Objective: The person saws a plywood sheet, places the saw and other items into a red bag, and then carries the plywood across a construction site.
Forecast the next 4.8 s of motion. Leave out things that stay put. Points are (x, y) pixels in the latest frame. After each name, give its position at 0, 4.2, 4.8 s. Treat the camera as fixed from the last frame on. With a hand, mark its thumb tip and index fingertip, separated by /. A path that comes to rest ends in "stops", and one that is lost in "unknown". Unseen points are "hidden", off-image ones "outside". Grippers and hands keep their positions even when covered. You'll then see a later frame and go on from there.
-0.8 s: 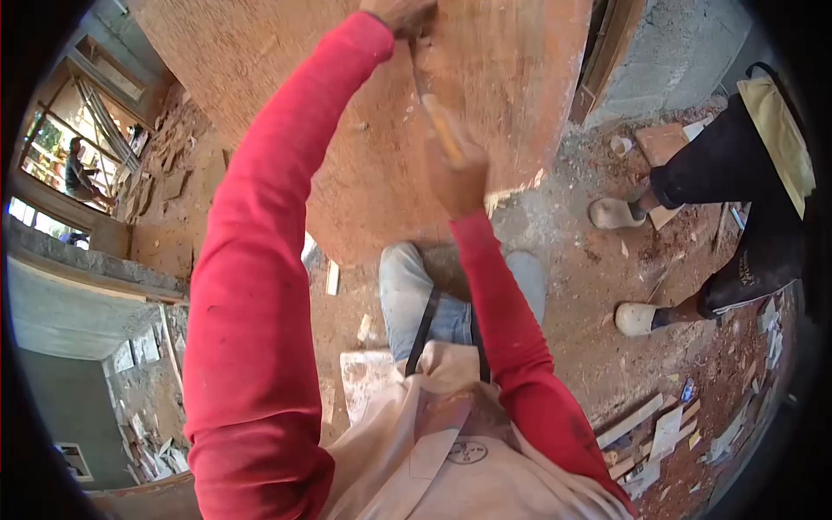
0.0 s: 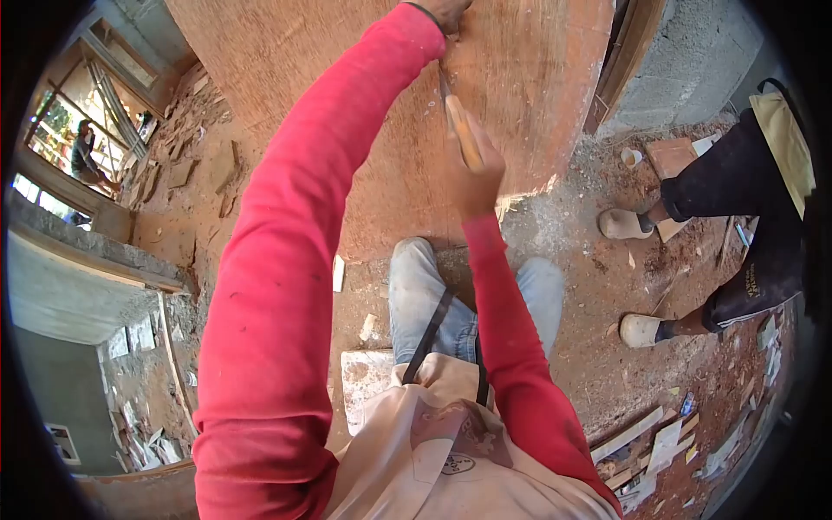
hand saw with wooden handle: (456, 114) (476, 197) (459, 176)
right hand: (458, 138)/(468, 116) (478, 230)/(485, 206) (459, 191)/(468, 167)

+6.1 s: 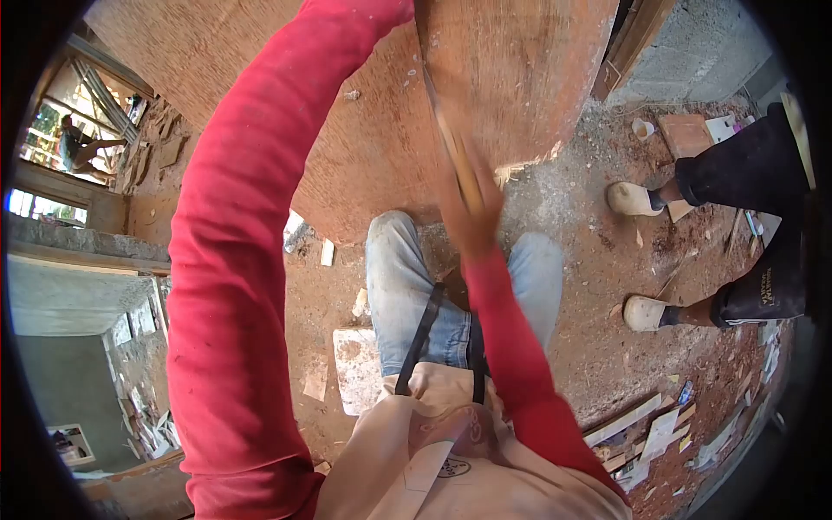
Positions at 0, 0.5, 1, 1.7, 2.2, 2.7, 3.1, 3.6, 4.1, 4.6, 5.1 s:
hand saw with wooden handle: hidden hidden hidden (443, 122) (442, 130) (442, 130) (442, 130) (442, 130) (442, 130) (440, 125) (441, 96)

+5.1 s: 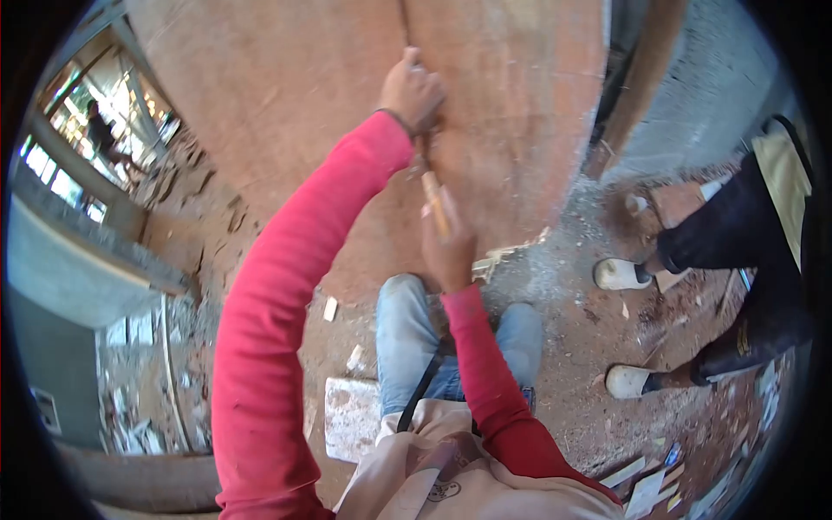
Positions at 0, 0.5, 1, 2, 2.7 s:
hand saw with wooden handle: (433, 192) (445, 241) (434, 199) (447, 268) (434, 212)
left hand: (429, 111)/(413, 99) (432, 91)/(421, 92) (427, 96)/(411, 96) (432, 105)/(414, 89) (434, 107)/(415, 90)
right hand: (425, 208)/(447, 184) (449, 262)/(459, 238) (434, 224)/(448, 202) (448, 293)/(461, 272) (435, 239)/(443, 219)

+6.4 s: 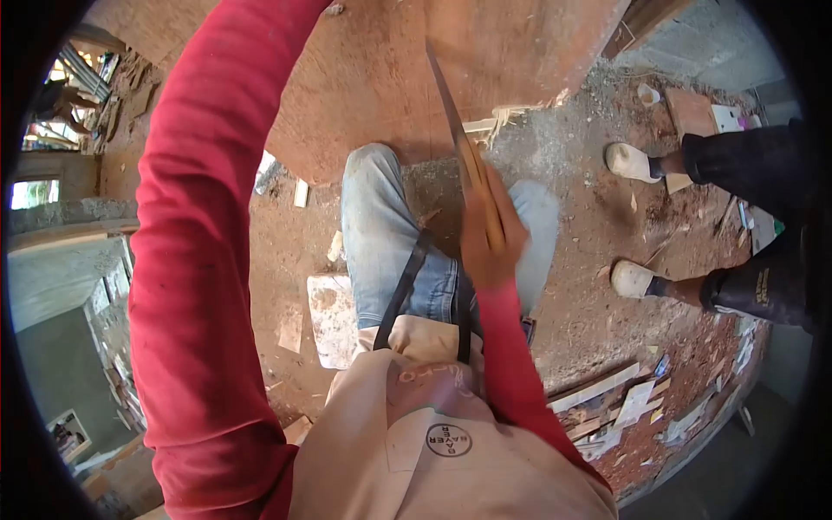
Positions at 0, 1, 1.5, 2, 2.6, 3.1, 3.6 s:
hand saw with wooden handle: hidden hidden (445, 92) (443, 106) (479, 169) (457, 123) (445, 66)

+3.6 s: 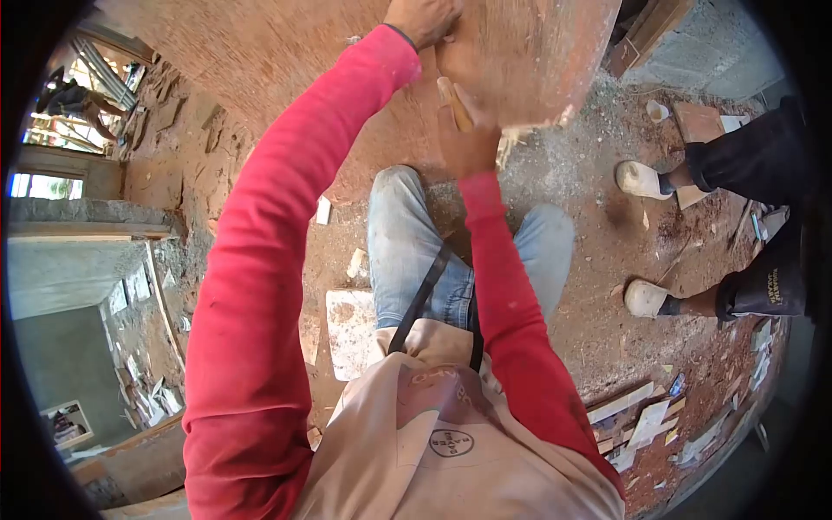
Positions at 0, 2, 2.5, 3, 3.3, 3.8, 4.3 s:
hand saw with wooden handle: (451, 96) (460, 161) (457, 143) (455, 127) (454, 129) (460, 143) (478, 200)
right hand: (452, 121)/(462, 98) (469, 183)/(475, 161) unknown

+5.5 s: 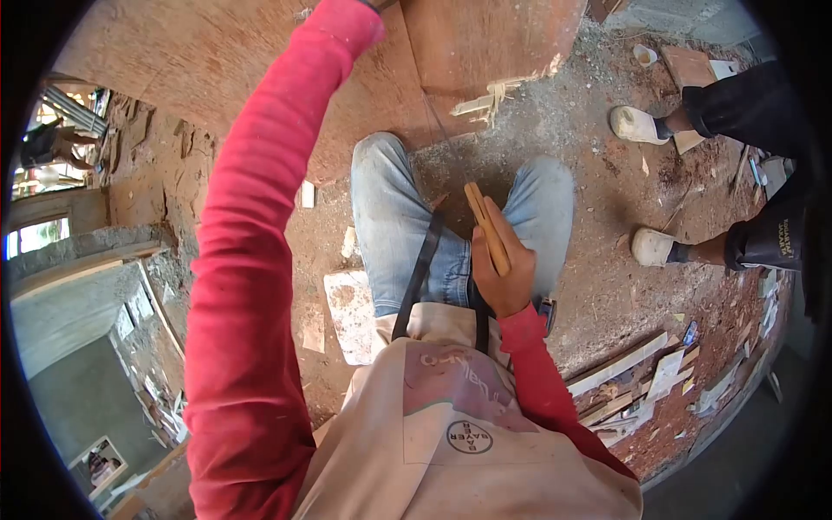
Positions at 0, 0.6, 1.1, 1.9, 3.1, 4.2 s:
hand saw with wooden handle: (473, 195) (433, 101) (454, 165) (463, 184) (432, 114) (446, 161)
left hand: outside (424, 33)/(408, 23) (421, 27)/(408, 29) (418, 26)/(404, 32) (416, 22)/(403, 26) (426, 23)/(410, 30)
right hand: (472, 208)/(480, 174) (439, 109)/(440, 96) (458, 179)/(465, 145) (464, 198)/(466, 168) (444, 136)/(441, 116) (458, 187)/(462, 159)

